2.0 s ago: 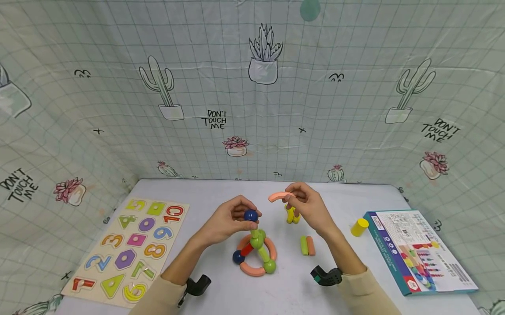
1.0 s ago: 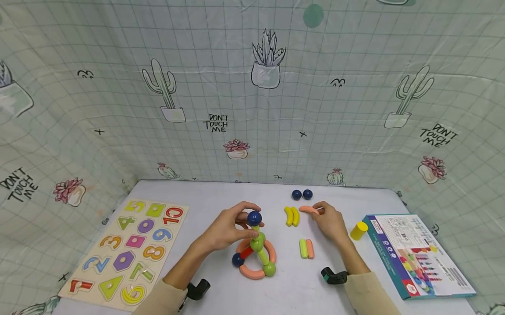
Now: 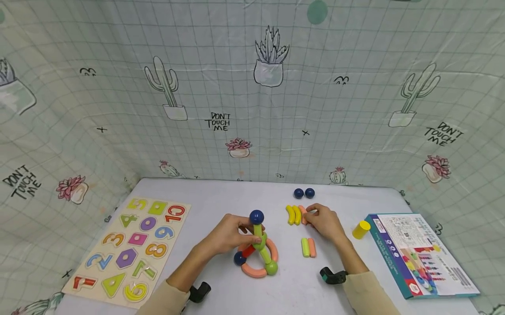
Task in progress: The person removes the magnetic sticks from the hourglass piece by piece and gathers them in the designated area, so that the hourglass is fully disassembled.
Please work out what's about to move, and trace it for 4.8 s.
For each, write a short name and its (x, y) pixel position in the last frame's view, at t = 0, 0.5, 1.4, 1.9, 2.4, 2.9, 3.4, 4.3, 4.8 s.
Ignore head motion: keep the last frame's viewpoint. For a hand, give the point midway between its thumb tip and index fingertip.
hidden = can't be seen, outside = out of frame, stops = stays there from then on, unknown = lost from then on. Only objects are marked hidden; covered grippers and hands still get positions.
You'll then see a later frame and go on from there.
dark blue ball: (256, 217) (258, 218) (258, 218) (259, 219) (258, 219) (272, 198) (311, 191) (323, 194) (320, 193)
right hand: (307, 212) (306, 212) (266, 212) (258, 218) (259, 218) (272, 199) (309, 187) (323, 191) (323, 190)

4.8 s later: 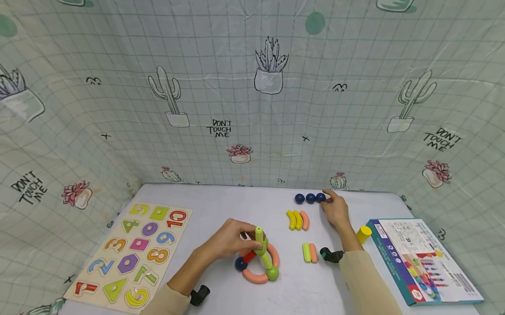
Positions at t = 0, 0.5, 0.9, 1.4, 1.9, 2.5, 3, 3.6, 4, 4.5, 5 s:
green straight magnetic stick: (260, 234) (259, 235) (259, 235) (259, 234) (260, 233) (262, 233) (296, 205) (323, 248) (320, 253) stops
right hand: (324, 195) (324, 196) (323, 197) (323, 194) (274, 216) (262, 235) (297, 206) (321, 244) (317, 246) (316, 244) (290, 236)

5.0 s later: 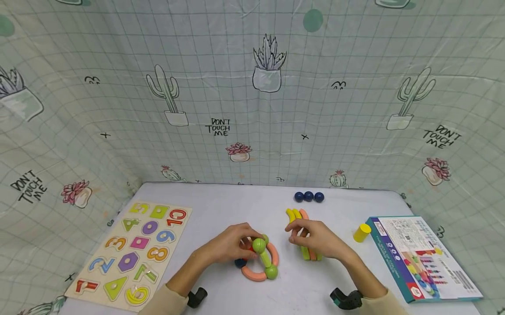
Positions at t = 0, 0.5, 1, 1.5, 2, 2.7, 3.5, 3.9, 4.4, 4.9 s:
green ball: (259, 245) (258, 244) (258, 244) (259, 244) (258, 241) (278, 206) (286, 197) stops
right hand: (289, 234) (258, 245) (259, 244) (259, 244) (259, 242) (278, 205) (287, 195) (287, 193) (272, 217) (271, 260)

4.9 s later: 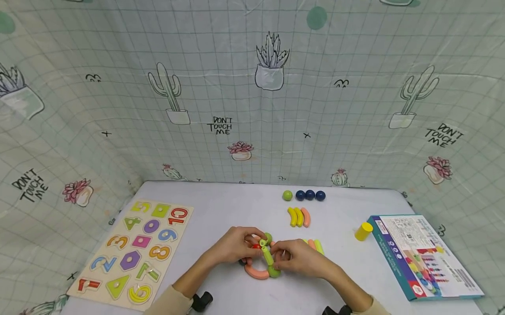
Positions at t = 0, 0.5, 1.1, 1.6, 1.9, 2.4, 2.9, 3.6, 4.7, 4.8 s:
green straight magnetic stick: (267, 256) (267, 256) (268, 257) (283, 238) (294, 239) (299, 245) (300, 246) (301, 249) hidden hidden
right hand: (274, 259) (268, 259) (267, 258) (282, 236) (291, 233) (295, 238) (296, 239) (298, 242) (262, 243) (262, 243)

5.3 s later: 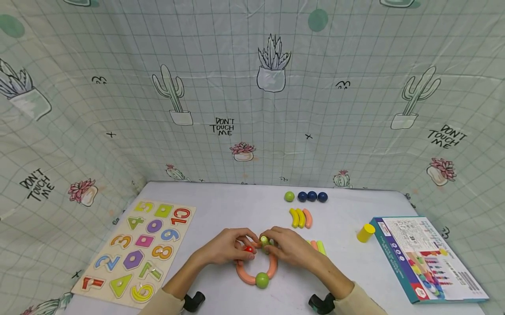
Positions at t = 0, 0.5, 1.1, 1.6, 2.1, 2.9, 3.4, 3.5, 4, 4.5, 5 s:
green straight magnetic stick: (264, 240) (264, 236) (289, 226) (294, 244) (296, 246) (296, 251) stops
red straight magnetic stick: (249, 249) (248, 249) (247, 249) (248, 249) (248, 249) (248, 249) (246, 243) (245, 244) (246, 245) (246, 245) (263, 227)
left hand: (259, 249) (257, 249) (258, 249) (257, 249) (258, 249) (257, 248) (254, 244) (252, 245) (246, 247) stops
right hand: (264, 242) (265, 239) (287, 223) (292, 236) (294, 237) (294, 241) (272, 241) (262, 243) (247, 245) (246, 245) (264, 227)

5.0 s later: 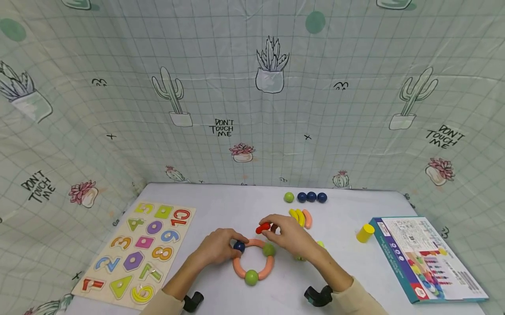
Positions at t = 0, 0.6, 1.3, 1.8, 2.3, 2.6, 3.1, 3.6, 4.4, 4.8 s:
red straight magnetic stick: (263, 227) (290, 229) (291, 241) (290, 243) (290, 245) (291, 247) (291, 252) (291, 249) (291, 244) (291, 244)
left hand: (247, 247) (247, 248) (247, 248) (247, 247) (247, 248) (247, 248) (247, 248) (252, 244) (255, 275) (254, 272)
right hand: (264, 228) (288, 225) (288, 234) (287, 235) (288, 238) (289, 239) (290, 241) (272, 243) (261, 275) (262, 268)

